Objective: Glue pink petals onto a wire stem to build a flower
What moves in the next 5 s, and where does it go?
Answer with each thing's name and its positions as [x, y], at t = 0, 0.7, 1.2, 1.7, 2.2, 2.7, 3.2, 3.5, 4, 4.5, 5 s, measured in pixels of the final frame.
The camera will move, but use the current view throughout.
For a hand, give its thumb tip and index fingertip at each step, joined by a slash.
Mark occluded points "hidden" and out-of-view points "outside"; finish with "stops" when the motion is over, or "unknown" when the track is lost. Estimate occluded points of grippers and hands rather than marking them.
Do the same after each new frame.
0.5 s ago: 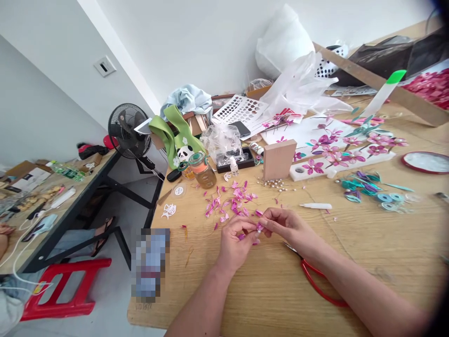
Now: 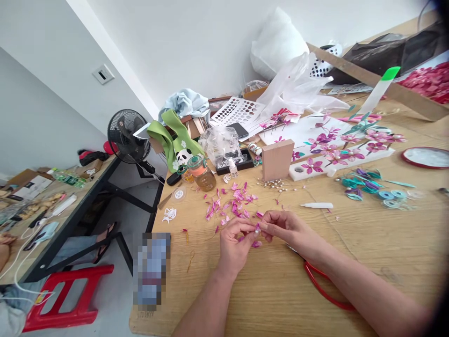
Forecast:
pink petal flower on wire stem: [257, 228] [258, 227] [259, 229] [261, 229] [255, 222] [251, 222] [250, 223] [254, 222] [256, 224] [250, 217] [257, 215]
left hand: [259, 231]/[259, 232] [258, 230]/[258, 231] [260, 232]/[260, 231] [262, 232]/[261, 233] [256, 230]/[252, 229] [253, 231]/[247, 227] [252, 229]/[246, 227] [249, 228]/[249, 228] [248, 230]/[255, 228] [248, 224]/[246, 225] [228, 218]/[228, 218]
right hand: [259, 223]/[263, 233] [258, 227]/[260, 236] [258, 225]/[262, 233] [260, 220]/[265, 233] [260, 218]/[259, 228] [252, 238]/[251, 242] [252, 233]/[252, 239] [256, 227]/[254, 230] [260, 222]/[259, 231] [264, 214]/[259, 227] [260, 216]/[259, 228]

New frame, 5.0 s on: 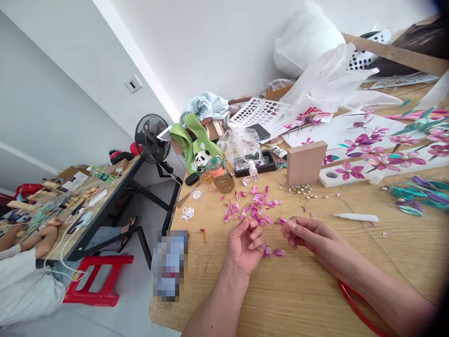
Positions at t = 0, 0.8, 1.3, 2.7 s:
pink petal flower on wire stem: [282, 222] [282, 227] [281, 227] [291, 230]
left hand: [250, 222]/[249, 222] [267, 235]/[276, 233] [267, 234]/[278, 233] [214, 210]/[217, 212]
right hand: [286, 223]/[285, 236] [293, 220]/[286, 235] [292, 221]/[286, 234] [294, 218]/[290, 229]

